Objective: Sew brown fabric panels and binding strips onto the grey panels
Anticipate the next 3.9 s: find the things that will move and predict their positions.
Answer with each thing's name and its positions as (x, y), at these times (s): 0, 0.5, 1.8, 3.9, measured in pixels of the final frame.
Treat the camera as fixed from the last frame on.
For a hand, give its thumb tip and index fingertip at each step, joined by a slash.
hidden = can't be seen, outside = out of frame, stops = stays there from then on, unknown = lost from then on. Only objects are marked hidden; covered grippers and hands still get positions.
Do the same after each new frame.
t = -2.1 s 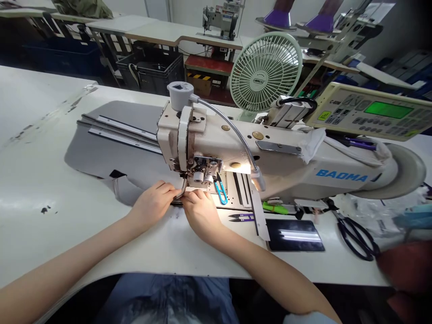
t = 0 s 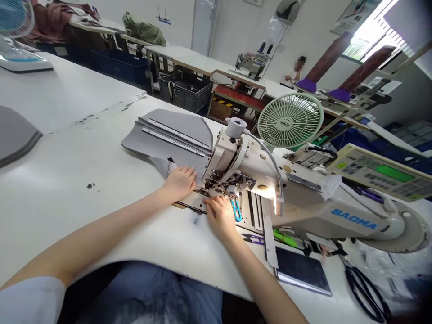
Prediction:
sewn grey and brown seat cover: (169, 144) (102, 222) (109, 238) hidden
left hand: (194, 179)/(196, 175) (62, 203)/(64, 181) (100, 202)/(118, 187) unknown
right hand: (208, 203)/(202, 202) (190, 198)/(184, 193) unknown

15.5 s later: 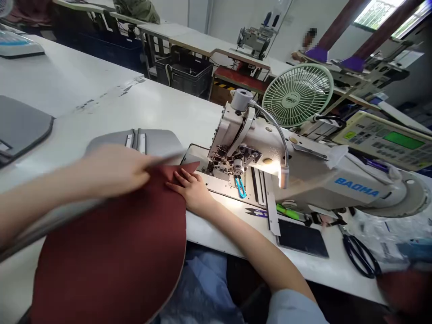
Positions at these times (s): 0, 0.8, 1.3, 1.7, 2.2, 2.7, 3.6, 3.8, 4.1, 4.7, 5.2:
grey panel with white strips: (132, 151) (160, 165) (166, 160) (166, 162) (169, 161) (171, 161) (174, 158) (175, 156) (177, 156) (177, 150) (170, 153)
brown fabric panel with black tab: (115, 252) (165, 235) (169, 233) (167, 233) (170, 230) (170, 229) (175, 227) (175, 227) (176, 223) (170, 228) (167, 233)
left hand: (163, 184)/(163, 177) (186, 189)/(205, 182) (184, 189)/(207, 182) (186, 189)/(206, 181) (193, 188)/(209, 180) (195, 186)/(209, 180) (204, 183)/(203, 187) (205, 179)/(203, 184) (206, 177)/(203, 181) unknown
right hand: (176, 195)/(169, 186) (193, 207)/(184, 196) (194, 208)/(184, 198) (194, 206)/(186, 197) (199, 204)/(190, 195) (199, 203)/(191, 194) (202, 200)/(196, 191) (204, 196)/(197, 188) (207, 207)/(199, 188) (206, 200)/(199, 184) (198, 204)/(193, 186)

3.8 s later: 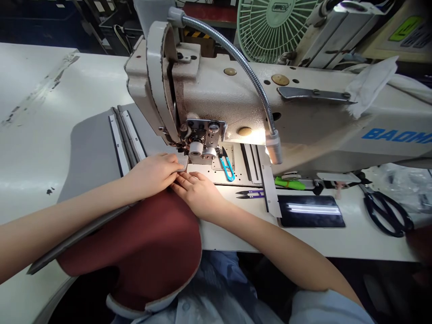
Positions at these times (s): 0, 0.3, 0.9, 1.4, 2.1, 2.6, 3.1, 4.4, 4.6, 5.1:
grey panel with white strips: (121, 155) (123, 153) (122, 146) (110, 153) (112, 146) (108, 155) (113, 146) (109, 144) (110, 145) (109, 141)
brown fabric panel with black tab: (145, 241) (146, 236) (139, 245) (134, 253) (114, 242) (123, 244) (129, 228) (134, 216) (135, 209) (134, 214)
right hand: (179, 192)/(171, 183) (188, 203)/(172, 183) (185, 195)/(173, 178) (176, 202)/(165, 182) (171, 204)/(165, 191) (164, 227)/(152, 213) (167, 216)/(155, 204) (169, 210)/(153, 198) (171, 202)/(155, 192) (172, 201)/(170, 197)

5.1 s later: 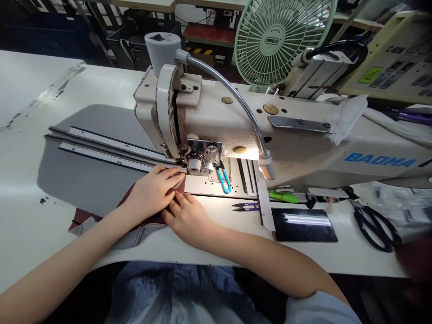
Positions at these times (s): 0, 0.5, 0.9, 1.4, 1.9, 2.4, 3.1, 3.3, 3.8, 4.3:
grey panel with white strips: (108, 153) (107, 156) (109, 149) (109, 147) (108, 140) (95, 137) (97, 123) (95, 118) (103, 114) (106, 107)
brown fabric panel with black tab: (128, 227) (128, 228) (132, 216) (133, 214) (135, 209) (117, 209) (123, 183) (127, 177) (133, 163) (137, 153)
left hand: (172, 186)/(182, 176) (173, 186)/(182, 177) (173, 178)/(180, 177) (175, 178)/(178, 182) (167, 178)/(173, 178) (169, 207)/(179, 198) (167, 194)/(180, 190) (171, 186)/(179, 190) (172, 180)/(177, 183) (174, 169)/(177, 174)
right hand: (167, 213)/(165, 209) (168, 213)/(165, 209) (168, 208)/(161, 201) (172, 204)/(168, 198) (172, 197)/(164, 189) (164, 249)/(161, 223) (164, 226)/(162, 206) (164, 224)/(163, 203) (165, 209)/(166, 189) (166, 198)/(167, 179)

